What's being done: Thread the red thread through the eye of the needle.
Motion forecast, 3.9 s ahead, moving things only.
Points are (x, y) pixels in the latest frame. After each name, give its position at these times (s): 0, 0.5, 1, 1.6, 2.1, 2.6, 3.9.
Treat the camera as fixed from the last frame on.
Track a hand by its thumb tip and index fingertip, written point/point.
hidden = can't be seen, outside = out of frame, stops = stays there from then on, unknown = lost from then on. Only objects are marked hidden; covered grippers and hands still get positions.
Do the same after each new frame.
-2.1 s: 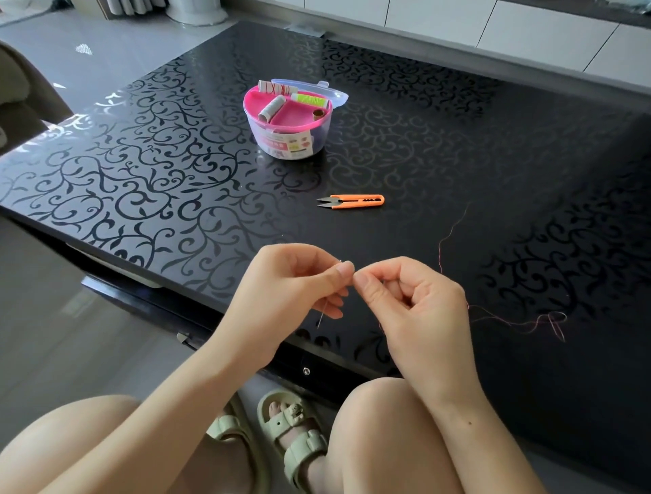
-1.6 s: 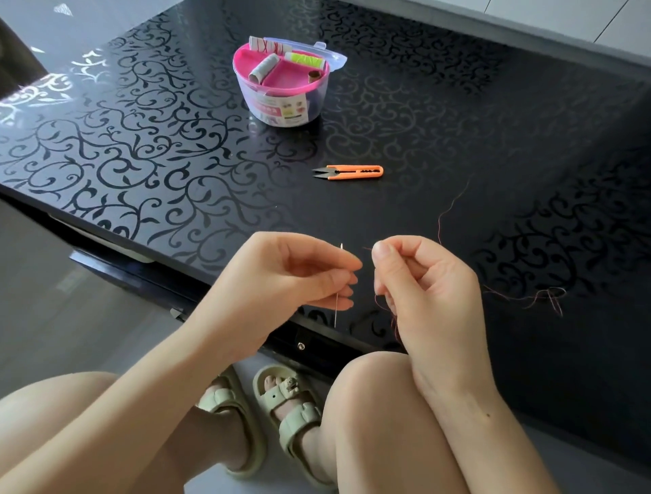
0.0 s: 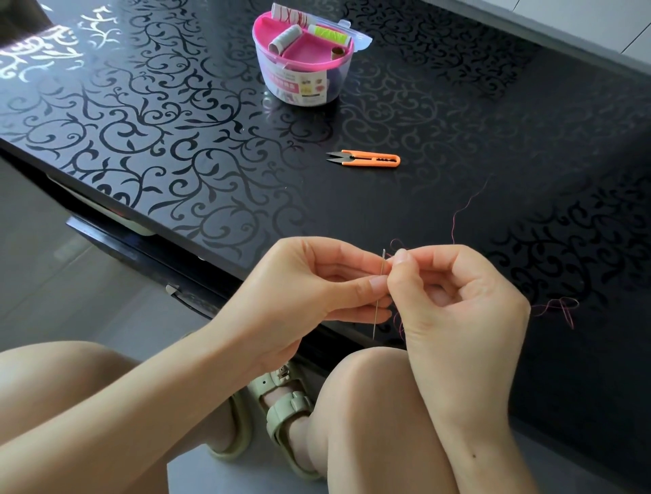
silver sewing needle: (378, 294) (377, 297) (376, 297) (369, 287) (374, 251) (362, 255) (365, 276)
red thread: (399, 324) (397, 325) (396, 326) (400, 321) (408, 332) (465, 257) (396, 314)
left hand: (393, 293)/(400, 284) (394, 295)/(400, 286) (393, 294)/(398, 285) (384, 280)/(385, 270) (383, 266)/(389, 262) (389, 260)/(381, 267) (379, 274)/(383, 267)
right hand: (399, 251)/(393, 260) (396, 253)/(390, 262) (394, 252)/(389, 262) (393, 245)/(392, 264) (390, 259)/(376, 269) (362, 260)/(358, 259) (394, 242)/(380, 252)

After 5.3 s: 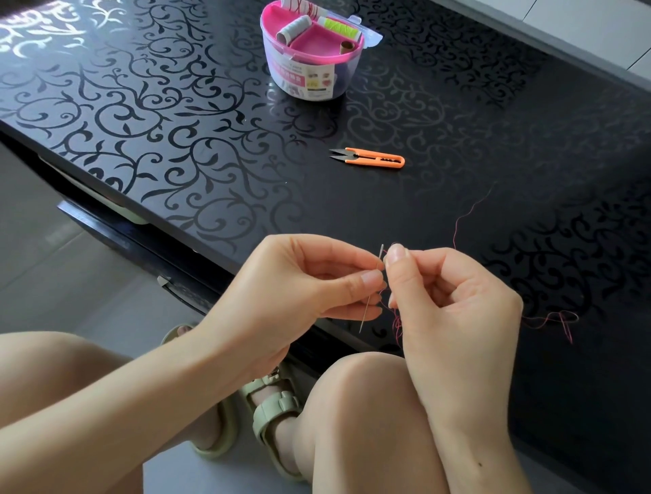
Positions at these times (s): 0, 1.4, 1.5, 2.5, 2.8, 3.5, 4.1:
silver sewing needle: (371, 289) (379, 293) (378, 303) (392, 315) (502, 161) hidden hidden
red thread: (397, 324) (396, 330) (394, 330) (338, 208) (460, 316) hidden hidden
left hand: (385, 286)/(390, 280) (394, 284)/(387, 282) (406, 266)/(385, 260) (288, 144)/(294, 159) (312, 114)/(295, 7) unknown
right hand: (389, 245)/(379, 274) (398, 244)/(375, 269) (398, 245)/(378, 281) (385, 248)/(386, 283) (571, 70)/(477, 136) unknown

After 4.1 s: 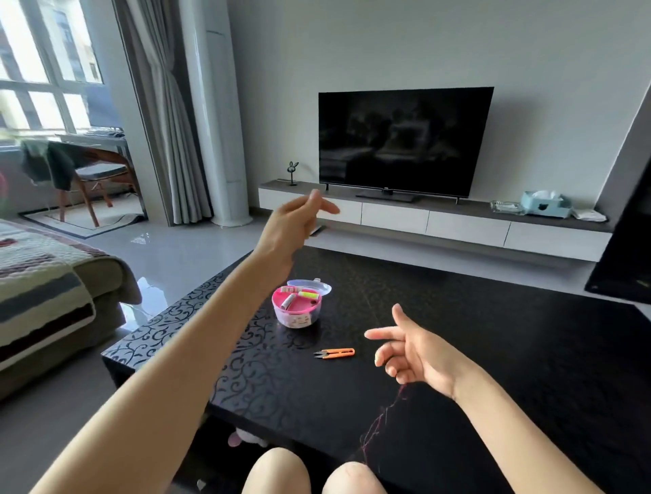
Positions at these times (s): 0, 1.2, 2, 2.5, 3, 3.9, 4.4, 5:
silver sewing needle: hidden (380, 180) (407, 90) (415, 86) (459, 120) (452, 62) (519, 58) (502, 253)
red thread: (381, 420) (366, 327) (368, 357) (363, 353) (376, 280) (393, 289) (384, 263) (374, 324)
left hand: (318, 191)/(337, 211) (372, 208)/(378, 222) (333, 272)/(354, 283) (377, 286)/(385, 301) (354, 311)/(367, 328) (374, 328)/(392, 334) (326, 348)/(320, 371) (225, 379)/(226, 397)
right hand: (391, 304)/(363, 337) (364, 203)/(365, 196) (402, 118)/(398, 119) (409, 106)/(405, 107) (444, 139)/(442, 139) (437, 82)/(435, 86) (505, 71)/(503, 72) (493, 262)/(491, 263)

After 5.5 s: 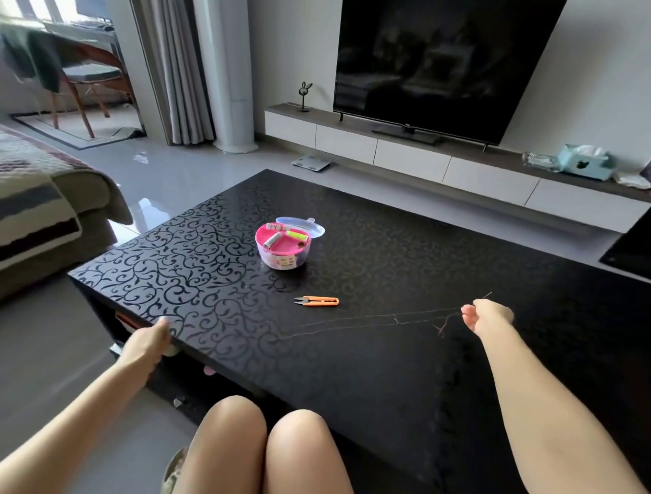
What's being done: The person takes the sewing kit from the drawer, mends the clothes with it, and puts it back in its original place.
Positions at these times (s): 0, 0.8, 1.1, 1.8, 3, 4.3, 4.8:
silver sewing needle: (485, 296) (461, 334) stops
red thread: (361, 322) (304, 344) (355, 337) (345, 346) (312, 353) (328, 366) (324, 389)
left hand: (166, 318)/(169, 345) (169, 339)/(166, 359) (185, 337)/(176, 361) (211, 332)/(193, 364) (251, 305)/(267, 326) (273, 302)/(274, 336) (270, 308)/(244, 329)
right hand: (473, 307)/(474, 309) (417, 314)/(414, 303) (251, 364)/(241, 359) (218, 359)/(218, 366) (243, 335)/(243, 344) (283, 277)/(284, 282) (286, 284)/(278, 275)

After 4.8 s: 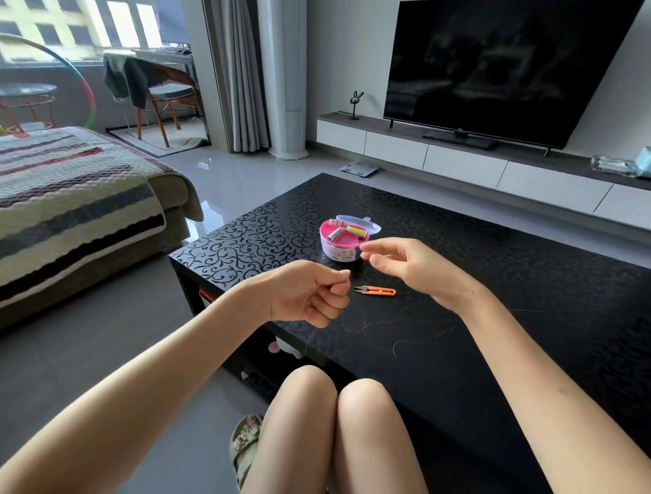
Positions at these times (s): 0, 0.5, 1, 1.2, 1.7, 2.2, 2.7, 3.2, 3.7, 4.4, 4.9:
red thread: (399, 344) (376, 341) (386, 335) (390, 334) (347, 359) (378, 351) (378, 351) (375, 356) (387, 359) stops
left hand: (351, 277)/(334, 290) (349, 298)/(340, 303) (331, 293)/(327, 307) (321, 293)/(319, 309) (338, 291)/(332, 315) (313, 273)/(329, 304) (344, 302)/(344, 317) (346, 271)/(353, 272) (357, 308)/(342, 305) (351, 323)/(326, 313) (361, 324)/(332, 320)
right hand: (364, 259)/(355, 252) (331, 284)/(328, 304) (360, 278)/(359, 286) (375, 271)/(374, 278) (318, 302)/(308, 288) (336, 304)/(344, 313) (340, 304)/(345, 310) (336, 292)/(330, 300) (342, 311)/(343, 320) (346, 317)/(347, 324) (348, 321)/(351, 328)

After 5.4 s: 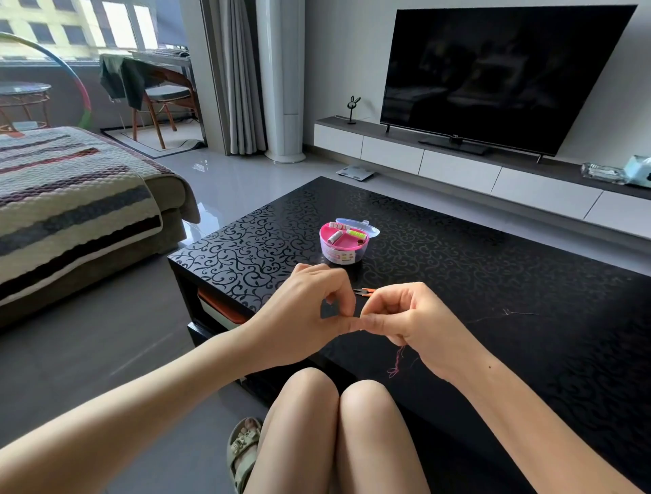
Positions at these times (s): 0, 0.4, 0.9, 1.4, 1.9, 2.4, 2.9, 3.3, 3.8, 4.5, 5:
silver sewing needle: (523, 314) (523, 314) (523, 314) (523, 314) (533, 330) (500, 347) (472, 361) (454, 370) (422, 383) (357, 359) (392, 362)
red thread: (398, 360) (400, 361) (404, 352) (406, 354) (350, 305) (331, 301) (314, 294) (323, 321) (400, 347) (374, 275) (361, 279)
left hand: (371, 323)/(345, 310) (352, 313)/(327, 290) (307, 284)/(322, 283) (372, 284)/(369, 301) (219, 250)/(211, 243) (146, 252)/(122, 257) (147, 279)/(134, 274) (178, 294)/(172, 312) (369, 245)/(375, 279) (307, 121)/(294, 128) (281, 80)/(266, 89)
right hand: (357, 322)/(361, 328) (366, 316)/(370, 322) (366, 310)/(373, 309) (365, 300)/(372, 308) (382, 311)/(372, 331) (390, 313)/(394, 333) (403, 300)/(408, 321) (386, 276)/(392, 295) (361, 273)/(370, 293) (381, 285)/(370, 312) (373, 335)/(352, 331)

